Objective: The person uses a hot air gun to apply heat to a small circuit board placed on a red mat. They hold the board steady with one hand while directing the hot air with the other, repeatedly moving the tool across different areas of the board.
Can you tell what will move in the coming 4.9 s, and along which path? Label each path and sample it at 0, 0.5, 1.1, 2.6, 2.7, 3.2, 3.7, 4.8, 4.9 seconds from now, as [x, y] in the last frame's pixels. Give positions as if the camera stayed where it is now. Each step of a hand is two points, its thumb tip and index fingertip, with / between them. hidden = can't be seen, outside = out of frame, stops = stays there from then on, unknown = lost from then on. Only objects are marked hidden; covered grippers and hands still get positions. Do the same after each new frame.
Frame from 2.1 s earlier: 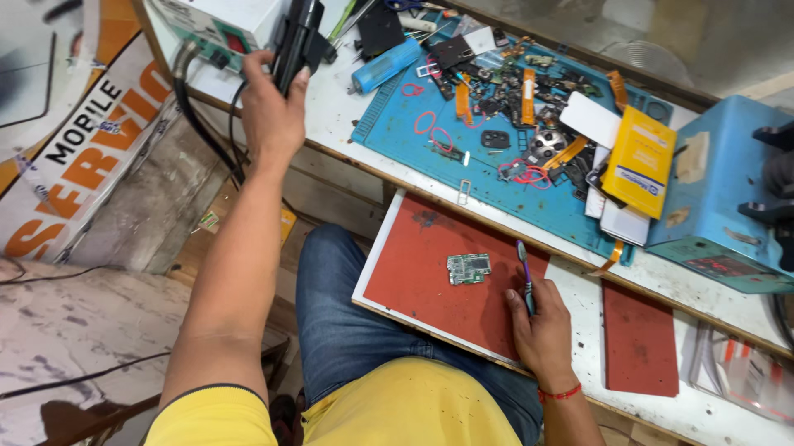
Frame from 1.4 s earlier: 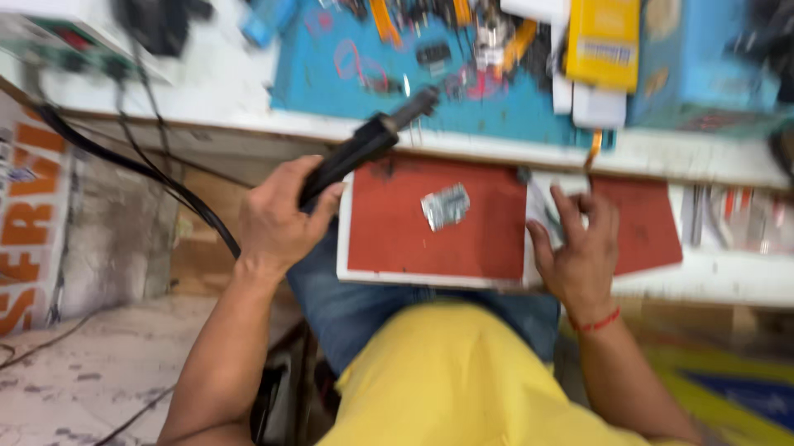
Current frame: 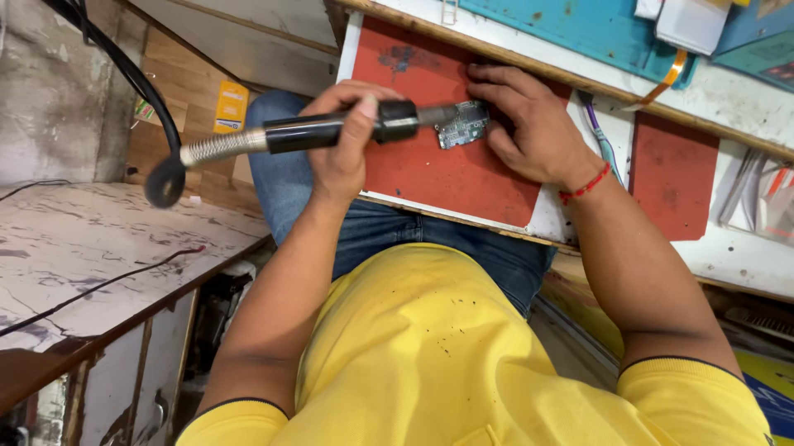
black hot air gun: [335, 129] [339, 141] [319, 129] [352, 143] [338, 131] [339, 129] [347, 147] [334, 133] [340, 143]
small green circuit board: [462, 124] [453, 125] [449, 114] [453, 118] [454, 118] [460, 113] [452, 113] stops
left hand: [359, 101]/[371, 98] [365, 99]/[378, 94] [348, 106]/[359, 104] [382, 116]/[390, 113] [377, 107]/[387, 106] [367, 112]/[372, 104] [382, 116]/[386, 106] [369, 112]/[371, 100] [376, 116]/[375, 102]
right hand: [490, 123]/[462, 82] [481, 125]/[469, 88] [479, 124]/[470, 92] [474, 126]/[462, 86] [477, 127]/[466, 88] [482, 123]/[471, 88] [481, 124]/[470, 90] [481, 121]/[471, 84] [481, 118]/[470, 81]

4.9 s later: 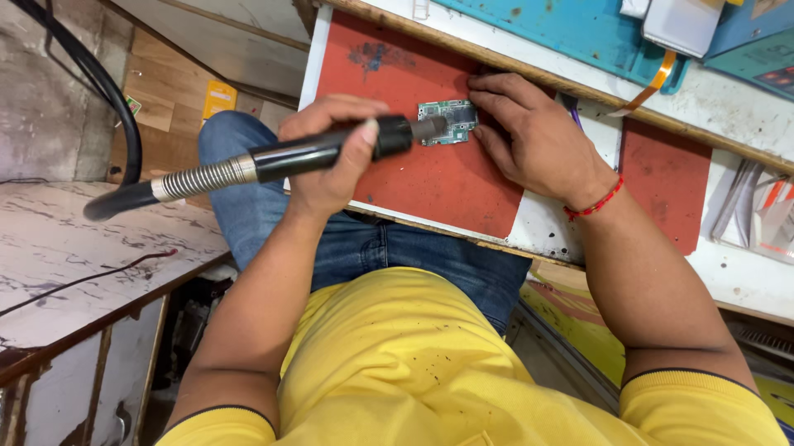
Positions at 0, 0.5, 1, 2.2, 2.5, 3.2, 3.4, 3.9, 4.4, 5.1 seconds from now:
black hot air gun: [330, 149] [327, 146] [332, 146] [334, 153] [336, 155] [324, 134] [330, 139] [333, 143] [319, 136] [325, 141]
left hand: [369, 122]/[369, 107] [373, 130]/[376, 116] [376, 127]/[375, 115] [387, 140]/[382, 126] [387, 141]/[384, 129] [370, 118]/[368, 103] [381, 135]/[379, 114] [379, 130]/[376, 112] [361, 111]/[358, 94] [368, 126]/[371, 112]

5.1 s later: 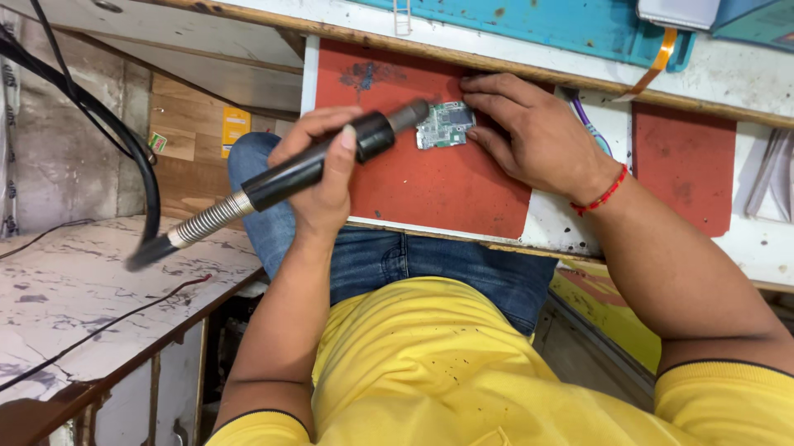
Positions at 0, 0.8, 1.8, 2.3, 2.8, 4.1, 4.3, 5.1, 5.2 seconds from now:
black hot air gun: [318, 162] [323, 169] [329, 169] [316, 170] [329, 176] [323, 170] [333, 171] [345, 172] [339, 178]
small green circuit board: [444, 125] [449, 124] [440, 133] [439, 133] [441, 131] [430, 132] [436, 136] [450, 127] [456, 144]
left hand: [356, 143]/[360, 128] [359, 136]/[358, 124] [358, 133]/[358, 122] [352, 137]/[352, 130] [357, 139]/[353, 131] [361, 144]/[363, 136] [366, 143]/[365, 133] [376, 151]/[377, 140] [378, 152]/[379, 141]
right hand: [471, 135]/[465, 98] [477, 129]/[463, 92] [469, 138]/[455, 104] [474, 137]/[456, 104] [477, 137]/[458, 101] [467, 140]/[450, 107] [467, 140]/[449, 106] [476, 137]/[458, 97] [477, 142]/[458, 100]

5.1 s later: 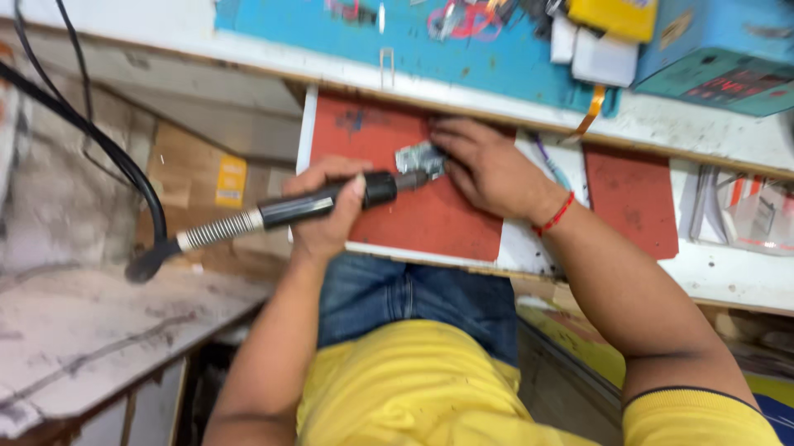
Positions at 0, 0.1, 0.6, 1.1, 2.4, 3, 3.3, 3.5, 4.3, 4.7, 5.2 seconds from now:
black hot air gun: [328, 201] [322, 206] [312, 185] [311, 194] [326, 201] [328, 202] [325, 199] [327, 205] [309, 191] [317, 199] [309, 195]
left hand: [355, 182]/[356, 172] [356, 183]/[358, 173] [344, 170]/[347, 162] [346, 169]/[346, 156] [367, 184]/[363, 166] [359, 182]/[357, 165] [364, 184]/[360, 166] [363, 182]/[357, 164] [347, 169]/[342, 156] [354, 176]/[351, 164] [351, 176]/[348, 162]

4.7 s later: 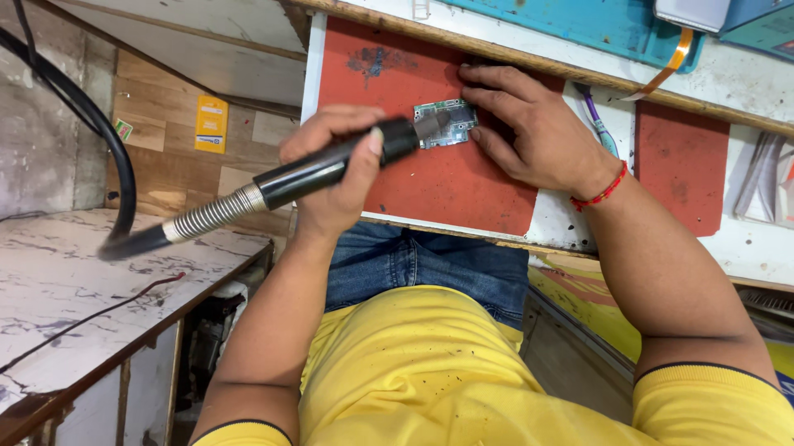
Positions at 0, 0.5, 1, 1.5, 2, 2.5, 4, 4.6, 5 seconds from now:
black hot air gun: [335, 165] [326, 160] [329, 160] [328, 156] [331, 160] [337, 167] [349, 185] [328, 157] [341, 174]
left hand: [381, 140]/[377, 124] [377, 139]/[373, 121] [376, 137]/[370, 121] [370, 138]/[364, 122] [373, 135]/[368, 118] [375, 139]/[369, 125] [390, 154]/[385, 136] [367, 142]/[364, 122] [382, 149]/[375, 122]

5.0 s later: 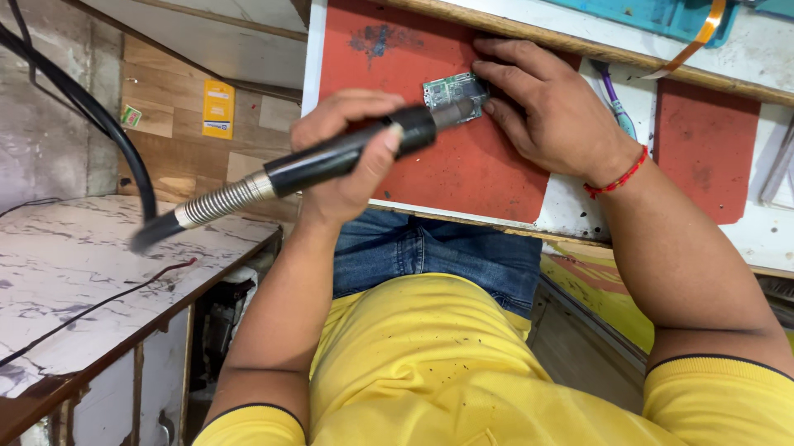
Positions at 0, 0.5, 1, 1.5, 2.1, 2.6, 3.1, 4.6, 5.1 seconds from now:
black hot air gun: [347, 154] [348, 160] [347, 160] [350, 161] [311, 142] [316, 159] [320, 160] [327, 141] [338, 147]
left hand: [389, 128]/[383, 99] [390, 131]/[386, 109] [389, 132]/[383, 110] [393, 135]/[388, 116] [370, 135]/[370, 118] [354, 129]/[355, 113] [365, 132]/[361, 113] [376, 124]/[366, 95] [390, 135]/[382, 104]
right hand: [489, 109]/[476, 65] [488, 113]/[478, 71] [492, 112]/[481, 70] [496, 112]/[481, 70] [485, 141]/[476, 74] [494, 126]/[476, 72] [489, 125]/[475, 69] [486, 113]/[475, 68] [485, 112]/[473, 71]

